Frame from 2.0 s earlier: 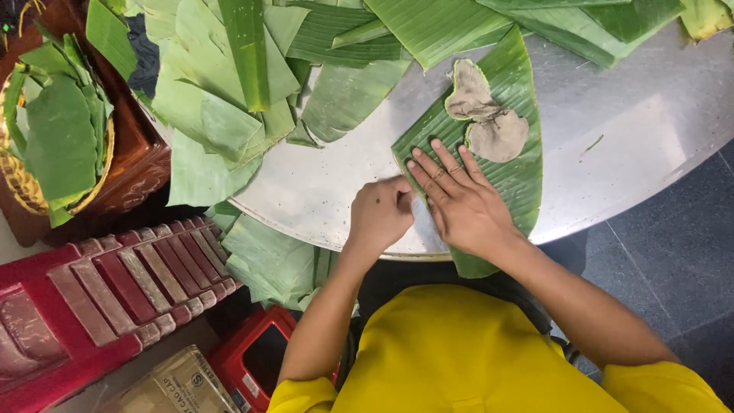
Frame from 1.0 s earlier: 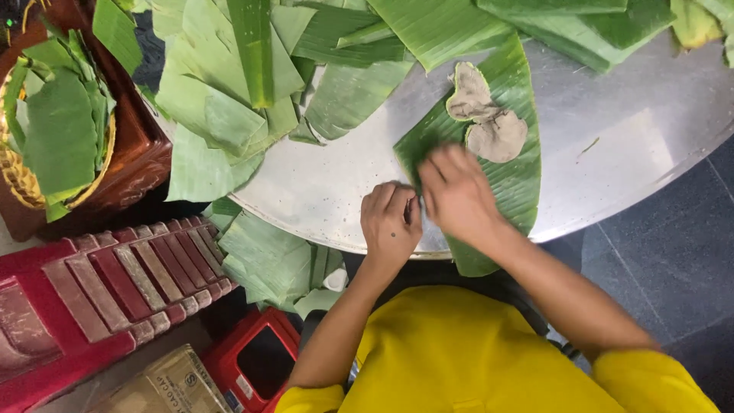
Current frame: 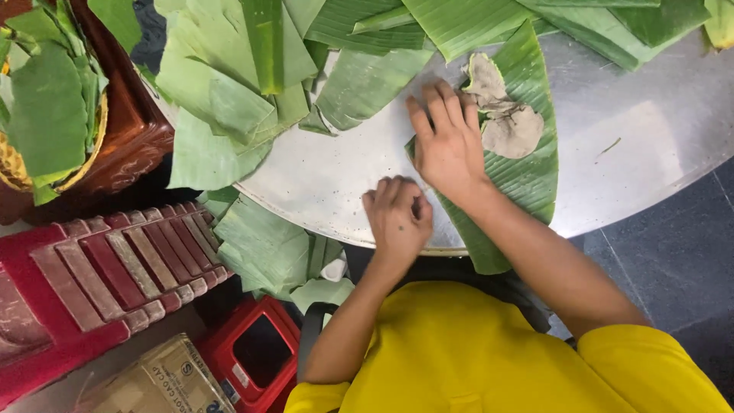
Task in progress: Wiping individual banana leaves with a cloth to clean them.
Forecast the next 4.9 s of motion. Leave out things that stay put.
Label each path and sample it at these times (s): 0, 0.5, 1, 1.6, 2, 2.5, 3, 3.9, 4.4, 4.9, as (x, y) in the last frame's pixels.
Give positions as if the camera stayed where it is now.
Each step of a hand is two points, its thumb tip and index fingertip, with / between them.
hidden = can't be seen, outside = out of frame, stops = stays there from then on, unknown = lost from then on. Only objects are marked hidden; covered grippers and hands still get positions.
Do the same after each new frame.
grey-beige cloth: (502, 111) (502, 111) (502, 111) (502, 111) (502, 111) (502, 111) (502, 111) (502, 111) (483, 85) (490, 110)
tapered banana leaf piece: (507, 172) (507, 172) (507, 172) (507, 172) (504, 167) (510, 169) (526, 175) (526, 175) (526, 175) (513, 176)
left hand: (416, 194)/(414, 202) (340, 179)/(342, 171) (408, 174)/(411, 178) (322, 177)/(330, 164) (418, 176)/(404, 155) (409, 171)/(399, 150) (412, 168)/(416, 177) (372, 168)/(383, 171) (302, 140)/(268, 106) (436, 155)/(439, 142)
right hand: (423, 120)/(406, 98) (433, 124)/(416, 92) (427, 130)/(415, 99) (420, 136)/(405, 88) (418, 141)/(413, 143) (427, 152)/(413, 146) (418, 135)/(399, 113) (405, 138)/(401, 95) (481, 99)/(480, 67) (496, 148)/(500, 139)

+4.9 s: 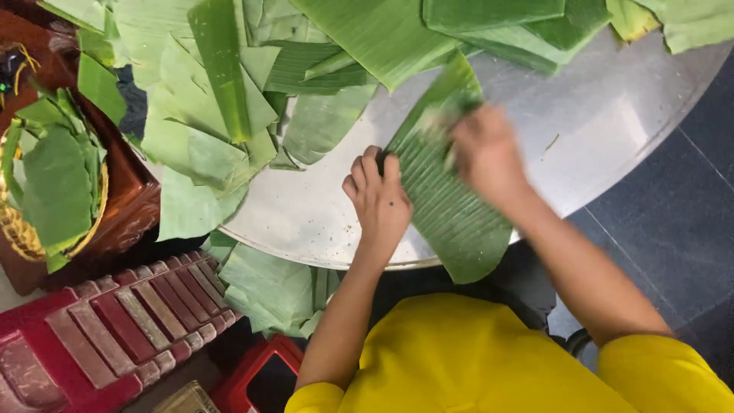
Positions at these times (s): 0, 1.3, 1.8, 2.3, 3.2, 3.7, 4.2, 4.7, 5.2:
grey-beige cloth: (445, 126) (554, 99) (554, 99) (554, 99) (504, 110) (434, 162) (424, 229) (390, 157) (365, 86)
tapered banana leaf piece: (447, 184) (291, 252) (248, 312) (264, 283) stops
rectangular banana leaf piece: hidden hidden hidden hidden (389, 168) (410, 171) (419, 159) (419, 171) (412, 180)
left hand: (393, 175)/(394, 163) (232, 270)/(215, 265) (221, 361)/(224, 373) (219, 301)/(202, 304) (417, 238)/(418, 223) (421, 248)/(425, 233) (418, 244)/(424, 234) stops
right hand: (451, 160)/(453, 151) outside unknown

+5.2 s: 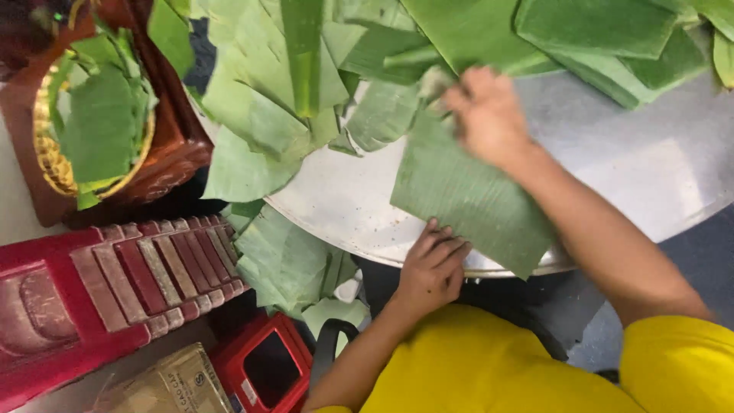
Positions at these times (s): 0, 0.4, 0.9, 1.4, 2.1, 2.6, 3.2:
grey-beige cloth: (437, 89) (420, 102) (499, 103) (663, 148) (664, 161) (542, 152) (404, 181)
rectangular banana leaf piece: (470, 193) (472, 197) (475, 187) (490, 190) (480, 177) (470, 176) (489, 176)
left hand: (460, 257)/(472, 248) (460, 259)/(471, 250) (466, 258)/(473, 249) (532, 288)/(528, 272) (432, 223)/(409, 206) (467, 255)/(472, 247) (464, 256)/(468, 249)
right hand: (449, 138)/(440, 129) (422, 132)/(419, 124) (494, 141)/(491, 142) (657, 168)/(652, 159) (631, 183)/(630, 169) (528, 165)/(534, 173) (427, 182)/(420, 186)

